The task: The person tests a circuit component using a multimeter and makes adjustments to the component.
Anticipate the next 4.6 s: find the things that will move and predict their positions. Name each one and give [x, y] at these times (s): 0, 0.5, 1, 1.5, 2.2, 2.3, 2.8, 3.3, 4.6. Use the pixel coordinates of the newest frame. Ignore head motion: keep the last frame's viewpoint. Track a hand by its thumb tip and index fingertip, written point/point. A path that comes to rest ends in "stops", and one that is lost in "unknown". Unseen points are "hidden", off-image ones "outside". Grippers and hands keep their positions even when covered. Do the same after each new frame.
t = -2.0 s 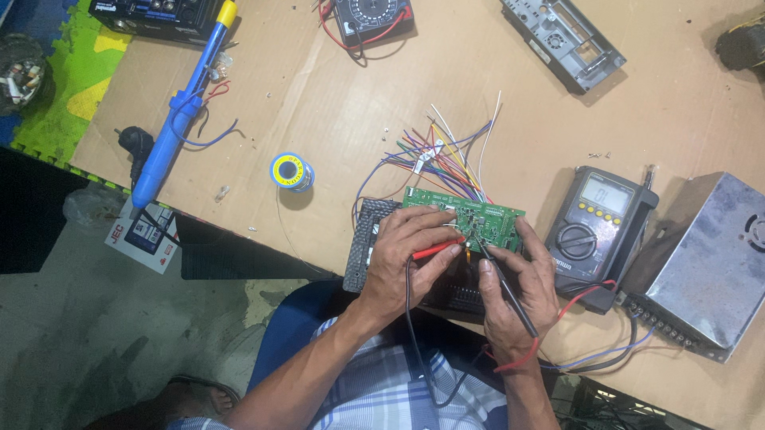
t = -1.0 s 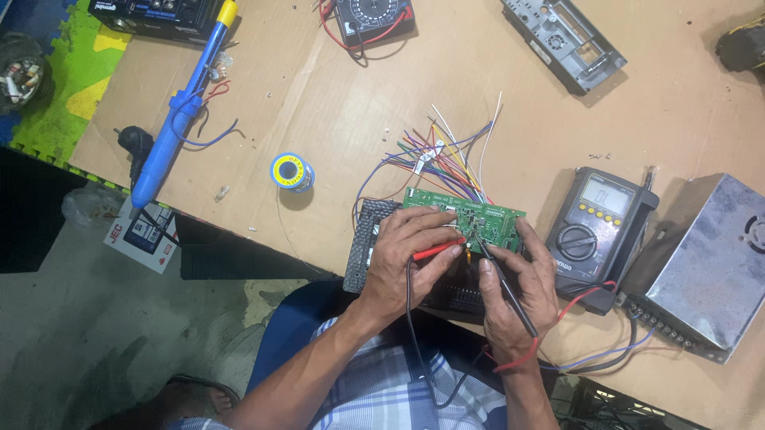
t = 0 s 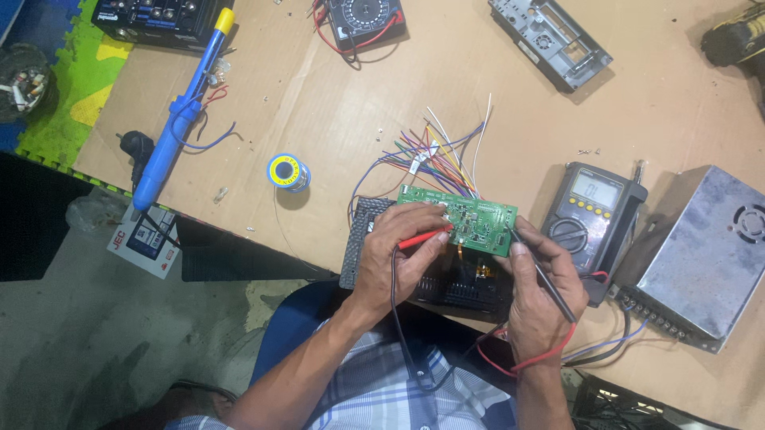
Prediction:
black multimeter probe: [545, 278] [549, 275] [540, 277] [491, 281] stops
right hand: [520, 248]/[521, 233] [522, 240]/[525, 224] [515, 245]/[520, 231] [472, 247]/[476, 236] [472, 246]/[475, 236] [474, 245]/[476, 237] stops

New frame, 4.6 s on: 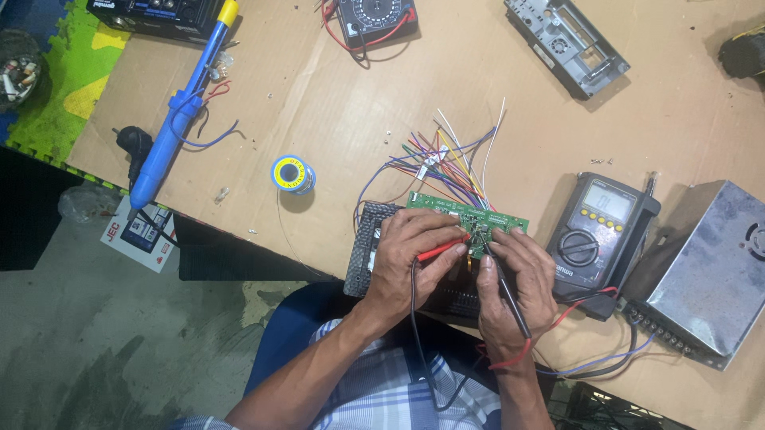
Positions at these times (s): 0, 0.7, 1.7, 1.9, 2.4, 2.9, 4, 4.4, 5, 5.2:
red multimeter probe: [440, 248] [440, 249] [443, 247] [446, 244] [450, 237] [450, 234] [452, 250] stops
black multimeter probe: [507, 293] [509, 293] [504, 290] [502, 290] [501, 289] [501, 288] [509, 298] [509, 298] [523, 292] [527, 290]
left hand: [465, 247]/[463, 234] [464, 245]/[464, 233] [466, 245]/[467, 230] [468, 242]/[469, 227] [471, 235]/[472, 226] [473, 231]/[473, 225] [475, 248]/[476, 237] stops

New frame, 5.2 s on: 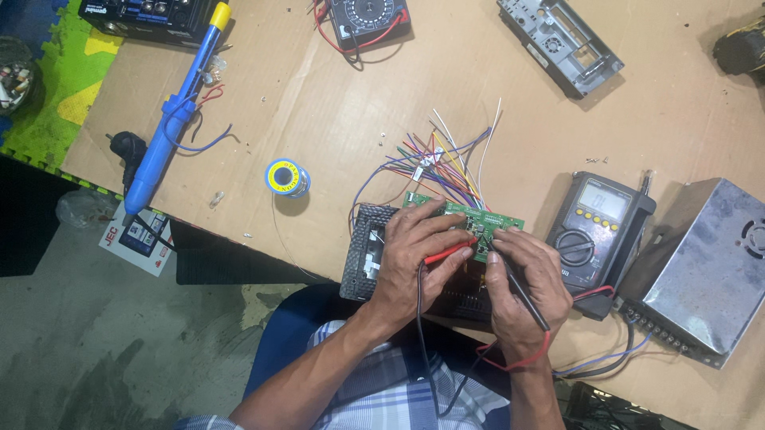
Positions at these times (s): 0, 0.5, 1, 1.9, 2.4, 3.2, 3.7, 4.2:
red multimeter probe: [447, 252] [447, 253] [447, 252] [444, 252] [445, 252] [459, 273] stops

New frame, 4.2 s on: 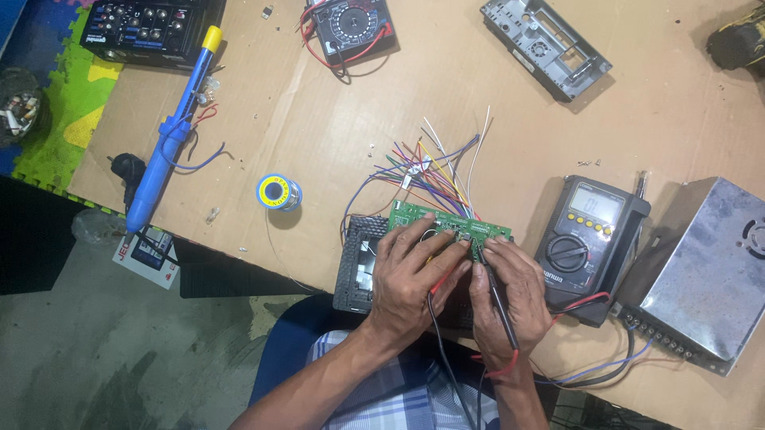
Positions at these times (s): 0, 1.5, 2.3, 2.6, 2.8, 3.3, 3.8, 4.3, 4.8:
right hand: [482, 265]/[483, 253] [480, 265]/[483, 255] [496, 268]/[498, 258] [495, 268]/[498, 258] [496, 270]/[499, 258] [494, 269]/[496, 260] stops

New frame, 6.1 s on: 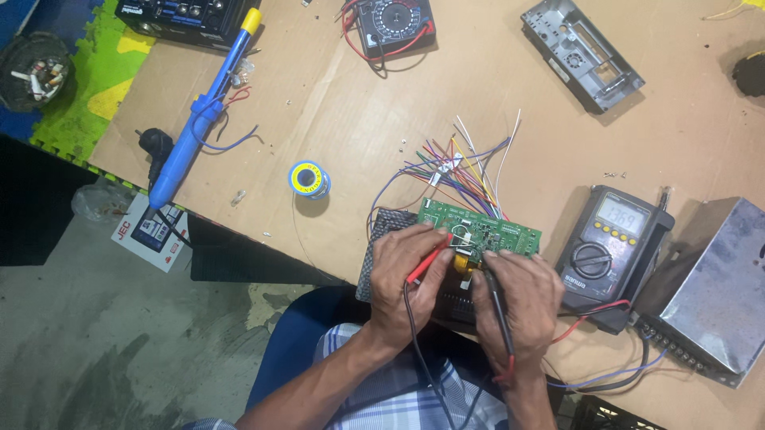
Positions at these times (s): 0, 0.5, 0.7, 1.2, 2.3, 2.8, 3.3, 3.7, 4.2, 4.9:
black multimeter probe: [500, 311] [516, 307] [513, 312] [501, 320] [500, 315] [520, 305] [531, 293] [523, 295] [501, 301] [496, 300]
left hand: [451, 254]/[446, 234] [435, 254]/[431, 235] [441, 256]/[439, 246] [449, 264]/[445, 248] [456, 261]/[453, 247] [450, 268]/[449, 255] [449, 264]/[449, 255] [451, 265]/[452, 253] [451, 264]/[453, 253] [454, 262]/[459, 250]
right hand: [476, 276]/[487, 258] [494, 270]/[511, 259] [491, 276]/[506, 262] [481, 286]/[497, 270] [482, 282]/[497, 267] [500, 274]/[515, 257] [508, 261]/[524, 246] [503, 265]/[519, 250] [479, 273]/[486, 261] [471, 270]/[478, 262]

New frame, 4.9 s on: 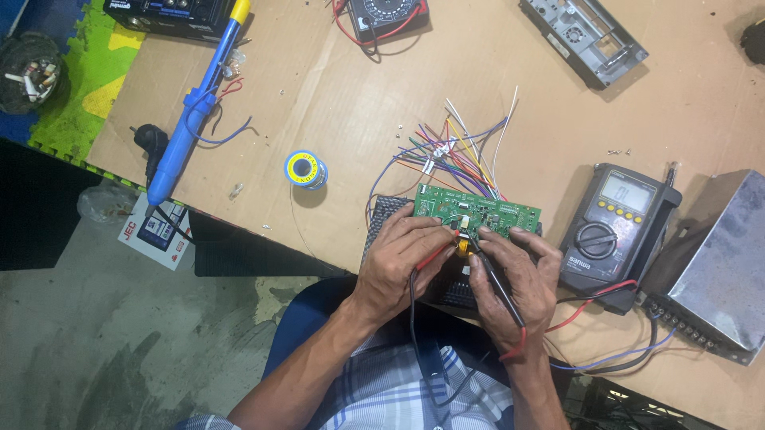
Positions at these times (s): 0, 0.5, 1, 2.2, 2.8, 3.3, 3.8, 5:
black multimeter probe: [497, 284] [498, 284] [499, 283] [504, 286] [506, 289] stops
right hand: [471, 255]/[478, 247] [474, 255]/[479, 245] [474, 253]/[480, 245] [480, 256]/[487, 246] [483, 258]/[493, 248] [487, 258]/[493, 248] stops

